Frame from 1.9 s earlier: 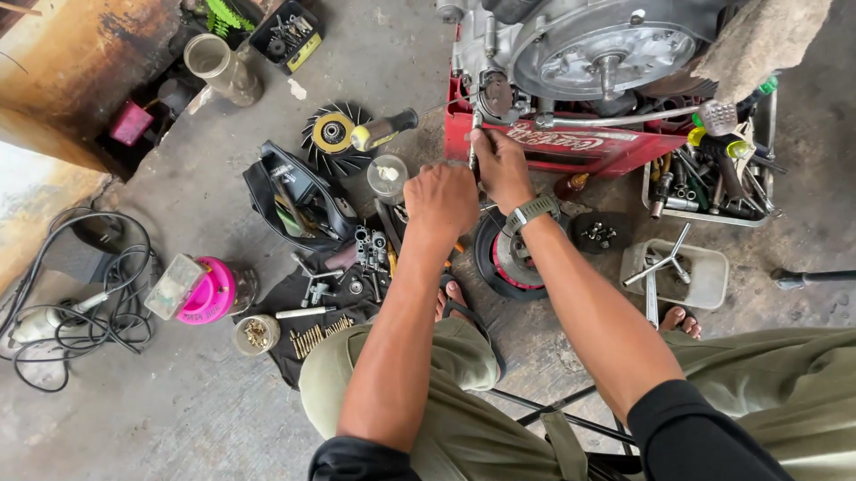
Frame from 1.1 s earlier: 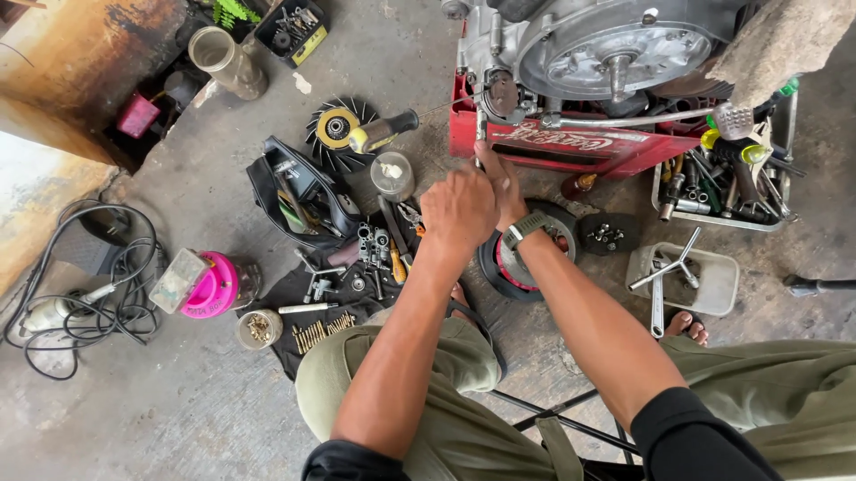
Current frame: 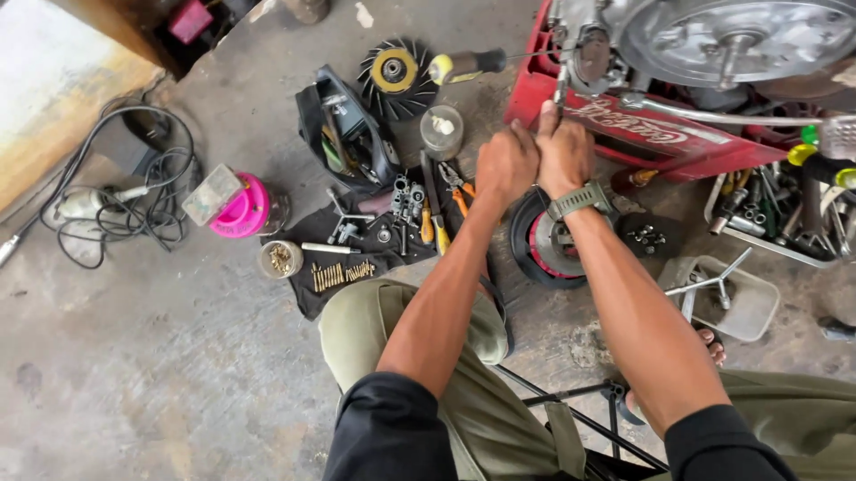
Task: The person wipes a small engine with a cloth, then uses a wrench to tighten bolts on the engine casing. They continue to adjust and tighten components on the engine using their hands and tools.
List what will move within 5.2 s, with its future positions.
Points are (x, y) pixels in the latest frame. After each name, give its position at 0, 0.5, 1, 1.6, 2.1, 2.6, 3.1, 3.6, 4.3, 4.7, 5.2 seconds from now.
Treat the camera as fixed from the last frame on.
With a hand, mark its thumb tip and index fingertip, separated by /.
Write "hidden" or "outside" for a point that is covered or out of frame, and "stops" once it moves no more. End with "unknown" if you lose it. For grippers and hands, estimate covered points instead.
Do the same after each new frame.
ratchet wrench with socket: (556, 102) (560, 100) (559, 130) (547, 141) (556, 139) (557, 149) (554, 158) (552, 163) (550, 155) (629, 221) (744, 342)
left hand: (524, 122)/(529, 150) (520, 123)/(524, 157) (522, 132)/(540, 158) (553, 94)/(548, 115) (563, 111)/(552, 102) (572, 107)/(548, 95) (563, 112)/(553, 103) (571, 107)/(553, 103) (567, 104)/(555, 92) (549, 115)/(542, 124) (700, 285)/(715, 280)
right hand: (550, 104)/(545, 136) (552, 101)/(550, 135) (550, 139)/(555, 145) (531, 167)/(547, 142) (550, 161)/(551, 142) (542, 155)/(558, 137) (575, 139)/(562, 128) (544, 132)/(540, 130) (539, 134)/(546, 134) (623, 206)/(614, 205) (736, 326)/(743, 332)

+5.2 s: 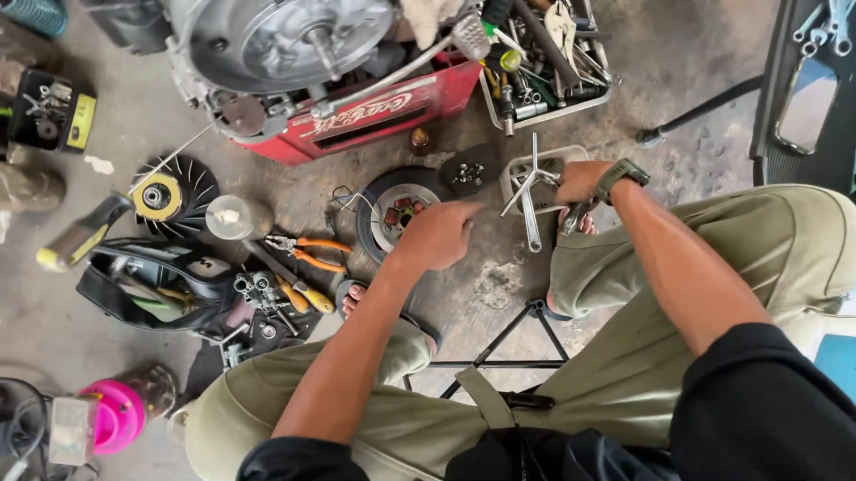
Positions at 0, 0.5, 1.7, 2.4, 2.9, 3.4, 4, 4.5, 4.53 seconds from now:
ratchet wrench with socket: (575, 214) (531, 204) (495, 199) (495, 199) (495, 199) (495, 199) (495, 199) hidden hidden
left hand: (468, 225)/(484, 207) (438, 211)/(451, 196) (236, 157)/(226, 149) (252, 156)/(231, 139) (253, 163)/(229, 142) (248, 157)/(221, 137) (252, 155)/(221, 138) (239, 147)/(221, 143) (237, 147)/(220, 143)
right hand: (561, 206)/(572, 205) (522, 186)/(527, 182) (337, 168)/(327, 156) (250, 150)/(215, 136) stops

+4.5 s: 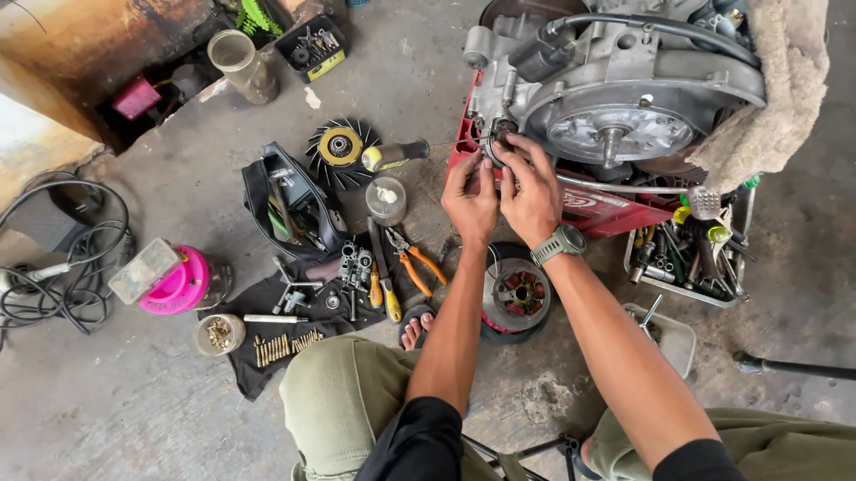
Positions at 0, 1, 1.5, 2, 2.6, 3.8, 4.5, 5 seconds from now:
left hand: (487, 159)/(481, 150) (481, 153)/(481, 150) (484, 160)/(480, 148) (485, 158)/(482, 147) (484, 156)/(481, 148) (484, 159)/(478, 147) (486, 158)/(478, 145) (462, 152)/(481, 153)

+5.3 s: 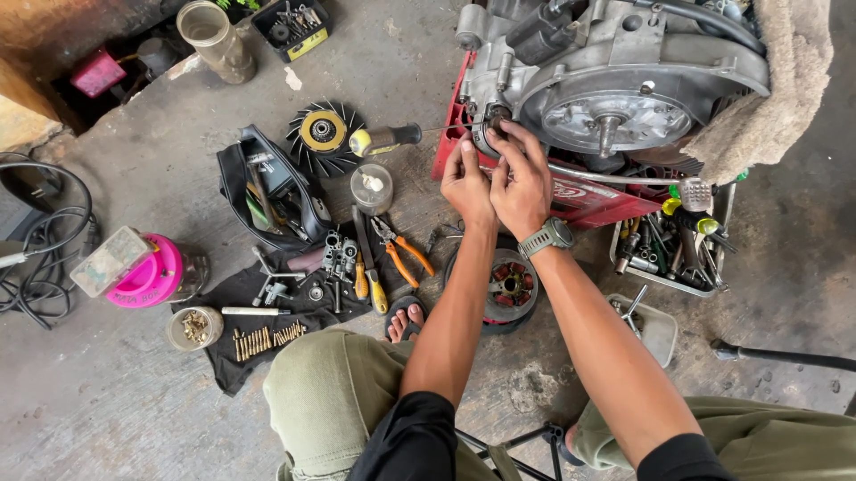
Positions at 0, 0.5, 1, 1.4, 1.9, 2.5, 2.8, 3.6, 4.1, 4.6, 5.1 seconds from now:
yellow and black screwdriver: (388, 138) (388, 138) (388, 138) (388, 138) (388, 138) (388, 138) (388, 138) (577, 187) (584, 187) (596, 162) (770, 246)
left hand: (465, 142)/(462, 134) (475, 146)/(468, 139) (468, 144)/(463, 139) (466, 153)/(466, 153) (443, 162)/(457, 160) (487, 150)/(494, 161) (499, 144)/(489, 135) (549, 212)/(531, 213) (446, 93)/(451, 106) (395, 75)/(423, 70) (472, 118)/(488, 123)
right hand: (505, 157)/(487, 134) (505, 157)/(485, 133) (506, 158)/(486, 134) (525, 166)/(511, 137) (510, 164)/(499, 163) (498, 163)/(499, 162) (500, 163)/(496, 162) (570, 203)/(605, 144) (567, 200)/(607, 160) (567, 175)/(594, 140) (729, 244)/(776, 240)

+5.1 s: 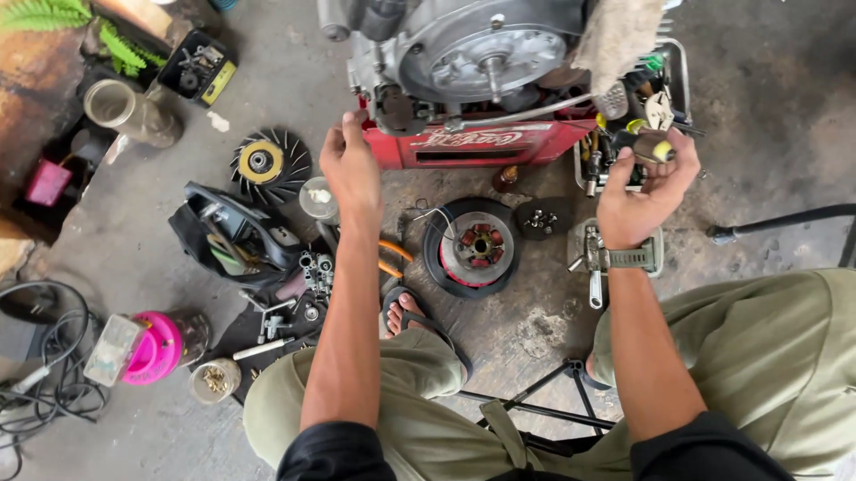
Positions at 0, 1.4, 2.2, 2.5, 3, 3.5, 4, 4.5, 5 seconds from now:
yellow and black screwdriver: (650, 147) (676, 93) (651, 79) (643, 85) stops
left hand: (346, 117)/(369, 114) (360, 119)/(377, 118) (362, 117)/(377, 120) (363, 117)/(379, 121) (371, 128)/(368, 133) (377, 121)/(388, 133) (383, 122)/(400, 141) (381, 122)/(398, 141) (381, 122)/(394, 136)
right hand: (633, 151)/(670, 134) (657, 101)/(694, 74) (634, 90)/(656, 74) (662, 76)/(671, 68) (457, 186)/(455, 164) (419, 136)/(412, 139) stops

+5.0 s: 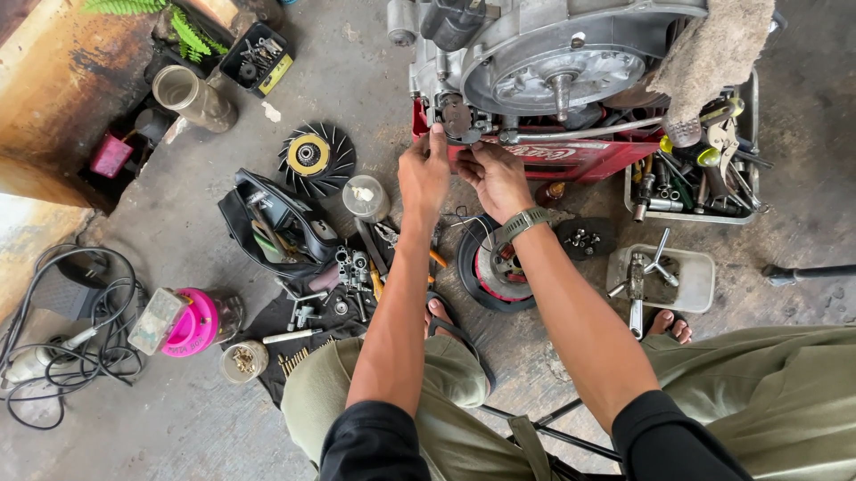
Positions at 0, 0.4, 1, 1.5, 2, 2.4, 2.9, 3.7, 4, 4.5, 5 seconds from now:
left hand: (441, 130)/(451, 144) (442, 132)/(447, 139) (436, 129)/(440, 136) (440, 131)/(442, 137) (441, 132)/(442, 138) (439, 130)/(441, 136) (440, 125)/(442, 131) (456, 122)/(457, 120) (422, 106)/(421, 83) (415, 139)/(427, 124) (414, 135)/(415, 129)

